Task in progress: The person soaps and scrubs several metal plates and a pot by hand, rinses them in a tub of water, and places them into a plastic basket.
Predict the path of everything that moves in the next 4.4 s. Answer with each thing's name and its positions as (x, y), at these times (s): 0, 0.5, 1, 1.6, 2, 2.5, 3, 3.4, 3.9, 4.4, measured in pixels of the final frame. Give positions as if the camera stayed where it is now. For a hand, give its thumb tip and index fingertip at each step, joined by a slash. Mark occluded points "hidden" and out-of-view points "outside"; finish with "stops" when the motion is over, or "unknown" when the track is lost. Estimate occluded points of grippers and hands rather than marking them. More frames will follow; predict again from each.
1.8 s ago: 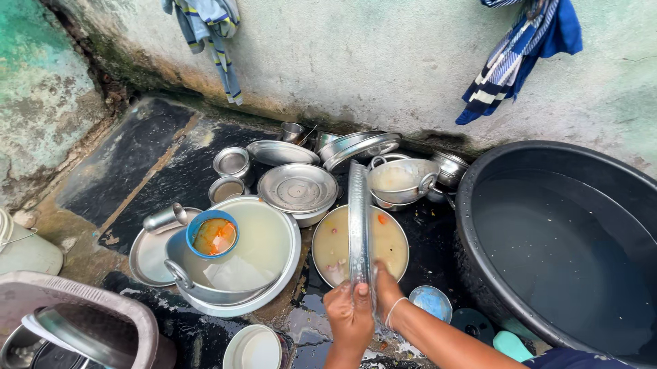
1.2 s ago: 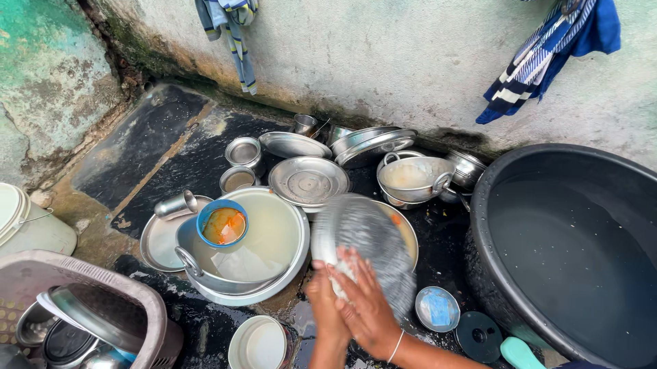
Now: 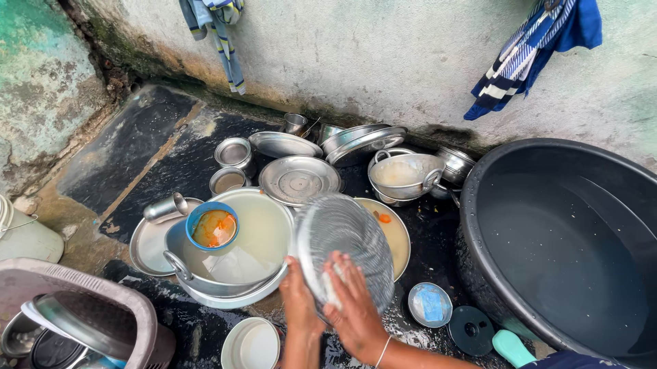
round rimmed steel plate: (344, 256) (395, 267) (364, 233) (373, 264) (350, 262) (344, 258) (362, 265) (368, 307) (371, 310) (377, 309)
white soapy scrubber: (333, 284) (438, 207) (393, 240) (371, 216) (356, 201) (370, 231) (343, 206) hidden hidden hidden
left hand: (285, 259)/(315, 251) (347, 265)/(352, 289) (312, 253)/(322, 241) (311, 262)/(320, 243) (297, 261)/(298, 235) (292, 263)/(295, 239) (323, 276)/(317, 248) (333, 339)/(322, 276) (331, 329)/(324, 277) (337, 323)/(325, 277)
right hand: (332, 295)/(335, 261) (441, 198)/(428, 203) (393, 240)/(378, 248) (320, 326)/(320, 274) (329, 241)/(342, 201) (342, 271)/(356, 227) (328, 241)/(335, 202) (353, 209)/(348, 213) (352, 210)/(347, 218) (362, 211)/(355, 217)

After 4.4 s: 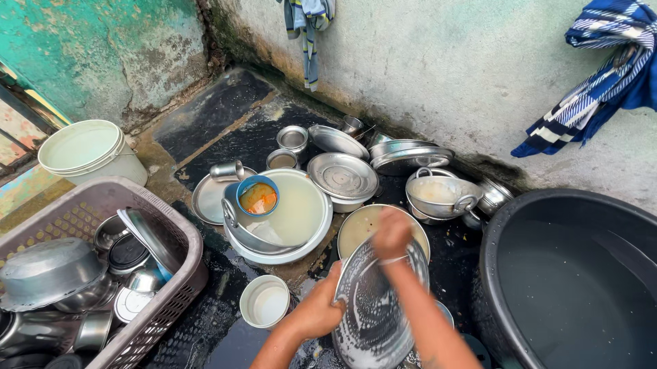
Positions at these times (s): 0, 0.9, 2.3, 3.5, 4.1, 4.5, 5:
round rimmed steel plate: (378, 302) (386, 294) (369, 289) (371, 249) (376, 253) (373, 252) (362, 248)
white soapy scrubber: hidden hidden hidden (350, 286) (345, 292) (347, 303) (351, 301)
left hand: (339, 303)/(340, 261) (342, 296)/(356, 278) (335, 289)/(330, 252) (333, 235)/(332, 217) (321, 230)/(326, 225) (321, 232)/(319, 225) (315, 233)/(319, 220)
right hand: (387, 213)/(381, 217) (331, 257)/(335, 262) (409, 214)/(411, 222) (343, 301)/(363, 271) (356, 306)/(350, 283) (357, 318)/(348, 291) (367, 317)/(347, 293)

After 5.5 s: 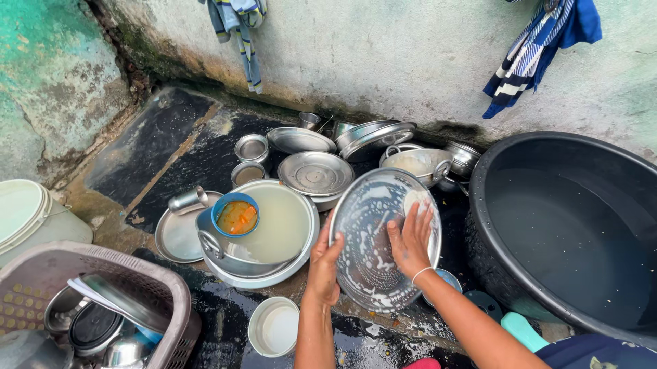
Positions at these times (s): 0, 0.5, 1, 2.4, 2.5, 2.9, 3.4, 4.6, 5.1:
round rimmed steel plate: (385, 240) (390, 261) (376, 237) (397, 263) (397, 264) (359, 231) (372, 240) (397, 258) (373, 236)
white soapy scrubber: (416, 203) (349, 243) (396, 216) (381, 221) (353, 247) (383, 273) (369, 260) (413, 212) (373, 273)
left hand: (342, 234)/(338, 211) (337, 239)/(342, 223) (329, 232)/(329, 215) (364, 246)/(364, 223) (354, 241)/(355, 222) (313, 234)/(312, 214) (326, 239)/(326, 220) (356, 242)/(354, 222) (326, 237)/(326, 222)
right hand: (390, 224)/(419, 203) (338, 296)/(339, 244) (384, 239)/(402, 212) (379, 230)/(386, 212) (360, 259)/(357, 240) (394, 270)/(382, 268) (380, 265)/(373, 253) (412, 219)/(419, 207) (383, 275)/(372, 266)

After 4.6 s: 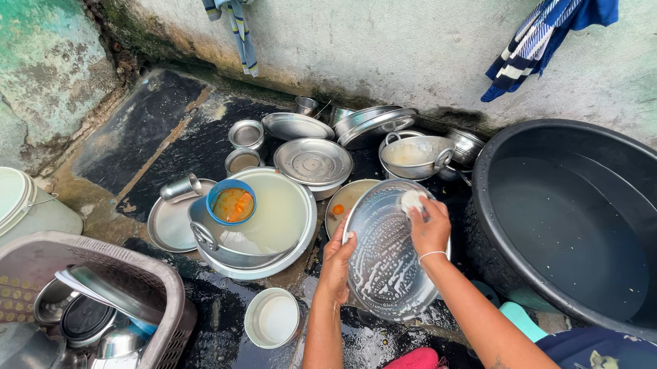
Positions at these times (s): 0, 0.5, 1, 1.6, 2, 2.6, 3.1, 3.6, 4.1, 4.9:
round rimmed steel plate: (396, 250) (372, 227) (388, 243) (353, 224) (390, 262) (357, 236) (378, 250) (341, 234) (336, 245) (391, 271)
white soapy scrubber: (413, 202) (371, 264) (373, 200) (350, 276) (436, 209) (351, 252) hidden hidden hidden (434, 324)
small steel dish with blue soap: (444, 282) (444, 282) (444, 282) (444, 282) (444, 282) (444, 282) (444, 282) (437, 276) (437, 292) (436, 317)
left hand: (355, 234)/(352, 213) (324, 228)/(324, 212) (345, 230)/(345, 213) (314, 223)/(302, 210) (322, 226)/(329, 224) (318, 227)/(330, 220) (358, 250)/(371, 250) (310, 234)/(321, 236) (309, 247)/(319, 243) (395, 252)/(388, 262)
right hand: (411, 210)/(419, 197) (382, 266)/(371, 257) (375, 237)/(360, 200) (356, 296)/(350, 265) (417, 225)/(416, 216) (346, 273)/(348, 242) (411, 242)/(410, 250) (420, 266)/(430, 251) (389, 222)/(387, 230) (378, 207)/(386, 217)

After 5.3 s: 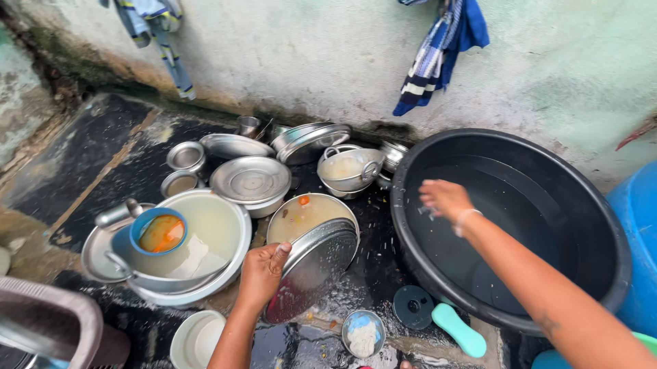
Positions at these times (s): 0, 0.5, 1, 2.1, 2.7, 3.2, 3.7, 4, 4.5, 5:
round rimmed steel plate: (311, 270) (343, 253) (338, 242) (331, 238) (346, 230) (300, 232) (329, 251) (312, 240) (287, 239) (289, 248)
left hand: (288, 243)/(275, 268) (332, 202)/(326, 213) (314, 190)/(319, 206) (342, 208)/(338, 215) (320, 212)/(320, 208) (263, 222)/(265, 207) (286, 233)/(279, 214) (265, 230)/(258, 221) (241, 244)/(251, 243) (235, 243)/(245, 235)
right hand: (429, 184)/(423, 191) (411, 187)/(397, 196) (462, 201)/(448, 207) (480, 209)/(472, 208) (377, 240)/(373, 226) (370, 233)/(367, 224) (442, 188)/(417, 197) (270, 271)/(269, 252) (311, 284)/(301, 276) (329, 267)/(333, 243)

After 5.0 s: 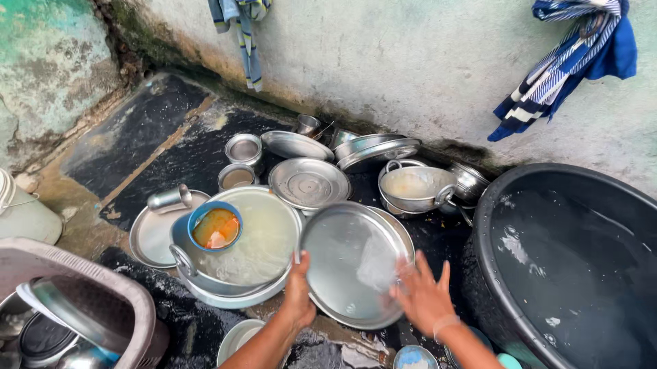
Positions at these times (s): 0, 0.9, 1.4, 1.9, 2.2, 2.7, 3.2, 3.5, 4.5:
round rimmed steel plate: (354, 264) (368, 283) (377, 281) (367, 246) (392, 262) (397, 272) (397, 277) (362, 266) (363, 250)
left hand: (300, 252)/(306, 243) (316, 258)/(325, 251) (333, 259)/(339, 256) (345, 239)/(343, 219) (342, 242)/(342, 228) (347, 248)/(345, 234) (339, 247)/(342, 241) (311, 247)/(313, 241) (317, 261)/(326, 263)
right hand: (393, 291)/(397, 264) (319, 288)/(324, 258) (351, 258)/(360, 228) (531, 242)/(519, 242) (543, 248)/(523, 254) (545, 253)/(534, 252) (409, 230)/(401, 230) (366, 341)/(370, 311) (354, 306)/(347, 292)

